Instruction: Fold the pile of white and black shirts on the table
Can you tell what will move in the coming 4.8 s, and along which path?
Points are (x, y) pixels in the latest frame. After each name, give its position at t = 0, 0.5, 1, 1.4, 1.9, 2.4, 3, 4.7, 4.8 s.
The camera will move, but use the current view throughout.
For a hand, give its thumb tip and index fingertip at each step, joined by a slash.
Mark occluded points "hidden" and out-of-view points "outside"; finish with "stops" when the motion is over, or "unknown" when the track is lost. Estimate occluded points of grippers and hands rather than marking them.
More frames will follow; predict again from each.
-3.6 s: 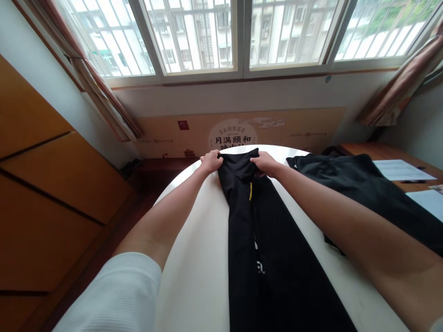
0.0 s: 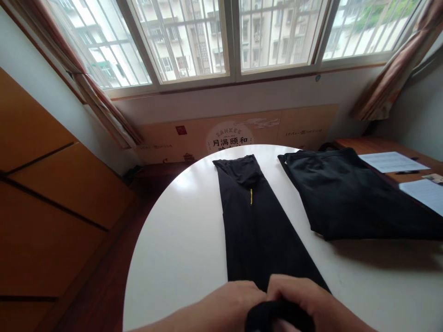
black T-shirt with white and yellow print: (263, 242) (266, 273) (252, 223) (254, 219) (247, 223) (251, 230) (248, 247) (356, 193) (354, 195)
right hand: (263, 330)/(276, 328) (320, 243)/(281, 269) (257, 176)/(257, 178) (257, 177)/(257, 180) (222, 297)/(211, 243) outside/(198, 329) (255, 208)/(254, 200) (354, 157)/(362, 154) (350, 160)/(351, 159)

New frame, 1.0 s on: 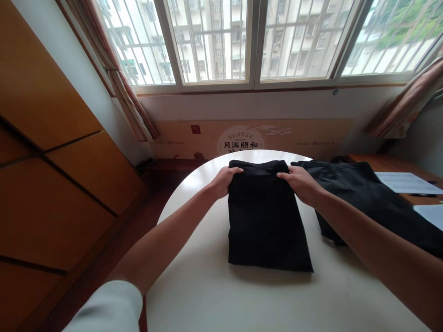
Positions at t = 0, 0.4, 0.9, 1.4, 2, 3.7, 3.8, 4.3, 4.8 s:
black T-shirt with white and yellow print: (267, 217) (265, 215) (260, 216) (261, 226) (259, 239) (368, 202) (365, 203) (357, 199) (353, 197)
left hand: (244, 171)/(246, 172) (238, 193)/(233, 187) (264, 194)/(270, 188) (244, 164)/(243, 169) (233, 192)/(227, 188) (333, 157)/(322, 161) (333, 174)/(322, 175) (372, 238)/(345, 209) (269, 250)/(277, 237)
right hand: (273, 175)/(272, 177) (270, 177)/(269, 181) (237, 276)/(227, 230) (239, 310)/(216, 298) (270, 204)/(268, 197) (367, 168)/(375, 166) (363, 171)/(364, 170) (362, 171)/(363, 166) (283, 237)/(267, 236)

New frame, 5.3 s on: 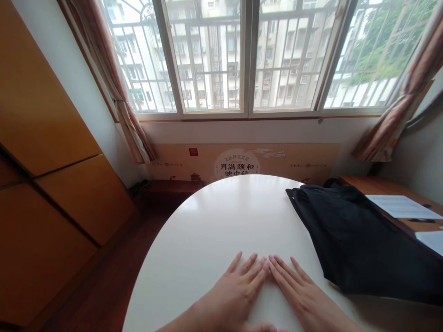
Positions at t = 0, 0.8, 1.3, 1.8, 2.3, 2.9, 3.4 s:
left hand: outside/(273, 265) (264, 306)/(272, 263) (267, 307)/(273, 263) outside/(273, 263) outside/(274, 266) outside/(276, 268) (266, 298)/(263, 305)
right hand: (281, 316)/(267, 268) (296, 295)/(269, 266) (294, 296)/(269, 266) outside/(269, 268) outside/(264, 268) outside/(265, 269) (358, 226)/(363, 228)

